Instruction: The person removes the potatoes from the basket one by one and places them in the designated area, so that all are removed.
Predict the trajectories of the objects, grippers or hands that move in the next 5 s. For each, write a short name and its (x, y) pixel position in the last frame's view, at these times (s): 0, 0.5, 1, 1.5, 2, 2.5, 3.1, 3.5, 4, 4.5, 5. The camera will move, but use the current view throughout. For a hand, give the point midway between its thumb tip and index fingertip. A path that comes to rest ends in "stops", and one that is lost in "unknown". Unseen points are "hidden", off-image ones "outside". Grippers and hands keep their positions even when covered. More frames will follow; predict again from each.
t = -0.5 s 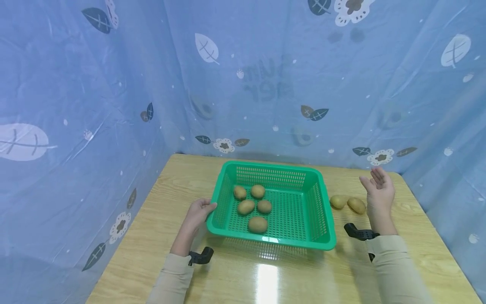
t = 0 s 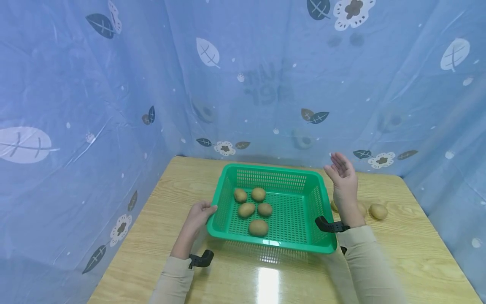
round brown potato: (265, 209) (265, 209) (265, 209) (265, 209) (265, 209) (265, 209) (266, 208) (266, 200) (267, 191) (274, 180) (284, 174)
right hand: (334, 159) (295, 160) (273, 181) (268, 198) (265, 205) (265, 208) (266, 207) (265, 200) (267, 190) (275, 178) (285, 172)

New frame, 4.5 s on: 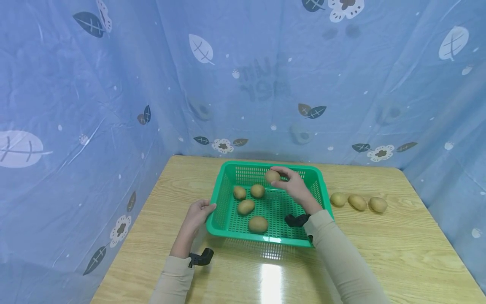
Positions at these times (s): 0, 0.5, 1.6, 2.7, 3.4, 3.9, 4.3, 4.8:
round brown potato: (273, 177) (281, 170) (366, 180) (397, 208) stops
right hand: (273, 175) (283, 169) (371, 177) (404, 205) (406, 206) (410, 197) (384, 175) (327, 159)

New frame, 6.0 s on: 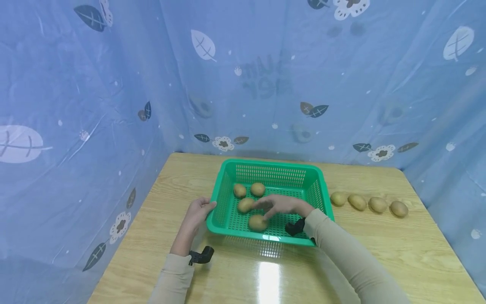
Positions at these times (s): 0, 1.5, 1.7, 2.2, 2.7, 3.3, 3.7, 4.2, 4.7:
large oval potato: (258, 223) (259, 223) (259, 223) (260, 212) (268, 199) (291, 191) (317, 187) (350, 195) (355, 214)
right hand: (257, 213) (258, 224) (258, 224) (260, 213) (267, 200) (291, 192) (320, 187) (353, 194) (359, 212)

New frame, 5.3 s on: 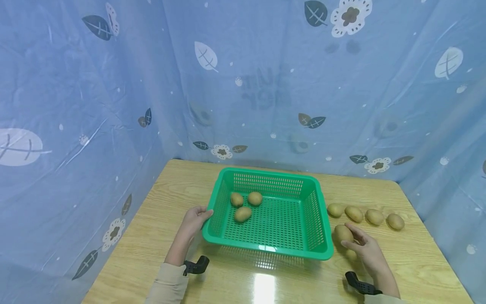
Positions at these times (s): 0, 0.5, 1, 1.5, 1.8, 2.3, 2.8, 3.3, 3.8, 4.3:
right hand: (346, 232) (344, 234) (345, 233) (352, 227) (356, 216) (343, 195) (297, 174) (265, 169) (256, 184) (255, 192)

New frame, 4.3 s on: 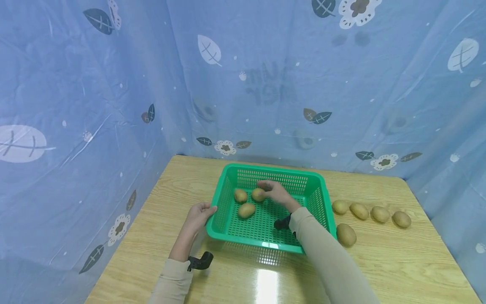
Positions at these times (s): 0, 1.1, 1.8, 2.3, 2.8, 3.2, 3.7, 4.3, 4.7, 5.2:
round yellowish potato: (258, 195) (259, 195) (258, 196) (259, 193) (259, 182) (265, 172) (283, 176) (349, 185) (372, 206) (373, 228)
right hand: (258, 188) (257, 193) (256, 196) (257, 191) (258, 180) (263, 170) (283, 174) (352, 184) (376, 203) (377, 225)

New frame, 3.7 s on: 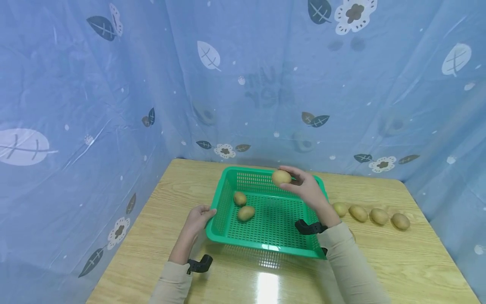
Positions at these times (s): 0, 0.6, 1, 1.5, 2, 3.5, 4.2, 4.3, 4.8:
round yellowish potato: (282, 178) (347, 187) (370, 208) (372, 230) (366, 235) stops
right hand: (282, 176) (350, 185) (374, 205) (376, 227) (370, 230) (375, 213) (325, 181) (314, 178) (270, 173)

